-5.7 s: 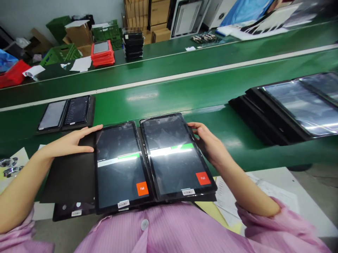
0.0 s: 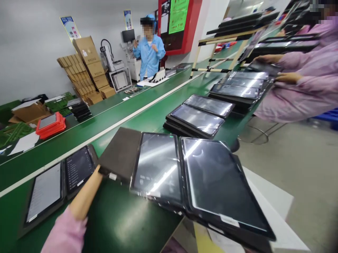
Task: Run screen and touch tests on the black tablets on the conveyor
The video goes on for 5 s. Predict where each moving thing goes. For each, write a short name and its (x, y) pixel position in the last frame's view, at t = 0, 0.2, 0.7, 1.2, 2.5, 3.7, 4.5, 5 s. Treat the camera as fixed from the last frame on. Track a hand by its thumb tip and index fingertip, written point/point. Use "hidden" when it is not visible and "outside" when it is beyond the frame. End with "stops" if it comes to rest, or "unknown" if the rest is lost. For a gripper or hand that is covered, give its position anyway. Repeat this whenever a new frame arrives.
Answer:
stack of black foam trays with tablets: hidden hidden (174, 161) (160, 157) stops
black foam tray with two tablets: (62, 181) (62, 181) (62, 181) (62, 181) outside outside (130, 222) outside

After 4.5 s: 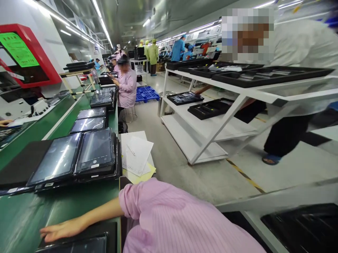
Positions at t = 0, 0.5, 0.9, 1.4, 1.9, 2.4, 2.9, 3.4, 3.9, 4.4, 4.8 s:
black foam tray with two tablets: (79, 243) outside outside outside outside outside outside outside outside outside outside
right hand: (43, 251)/(39, 240) outside outside outside outside outside (80, 251)/(65, 237) outside outside outside unknown

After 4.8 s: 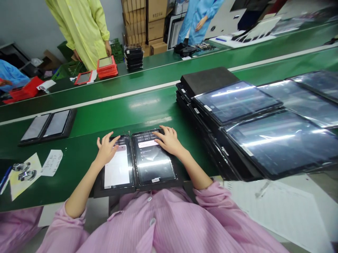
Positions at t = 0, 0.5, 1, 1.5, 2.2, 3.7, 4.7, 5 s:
left hand: (117, 144)/(119, 138) (119, 132)/(121, 134) (122, 137)/(117, 139) (120, 138)/(116, 138) (120, 144)/(118, 137) (123, 154)/(127, 138) unknown

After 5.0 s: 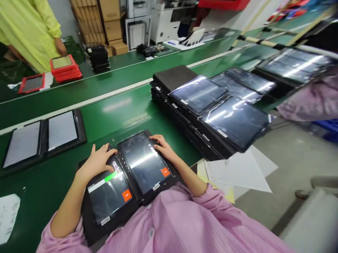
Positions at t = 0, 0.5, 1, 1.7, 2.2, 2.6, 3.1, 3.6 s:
black foam tray with two tablets: (128, 176) (129, 175) (129, 174) (129, 176) (128, 168) (122, 158) (119, 161) (128, 172)
left hand: (112, 167)/(116, 153) (114, 169)/(117, 154) (114, 169)/(117, 155) (90, 174)/(78, 161) (79, 172)/(78, 165) (71, 145)/(83, 142) (73, 147)/(82, 145) (75, 173)/(74, 162)
right hand: (154, 146)/(149, 138) (155, 146)/(149, 139) (154, 146)/(149, 139) (154, 145)/(150, 137) (150, 129)/(145, 124) (139, 115)/(135, 119) (137, 116)/(133, 123) (148, 129)/(141, 130)

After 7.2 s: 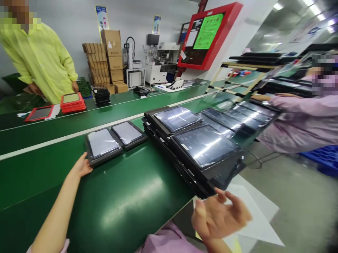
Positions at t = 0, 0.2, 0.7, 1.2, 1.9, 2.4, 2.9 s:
black foam tray with two tablets: (116, 139) (118, 143) (107, 194) (112, 211) stops
left hand: (90, 153)/(93, 157) (98, 157)/(97, 164) outside outside/(59, 248) outside/(47, 252) outside/(59, 251) outside/(69, 233)
right hand: (197, 194)/(237, 192) (163, 191)/(166, 175) (143, 159)/(140, 165) (127, 228)/(119, 209) (133, 228)/(125, 209) (139, 209)/(139, 191) (135, 209)/(128, 195)

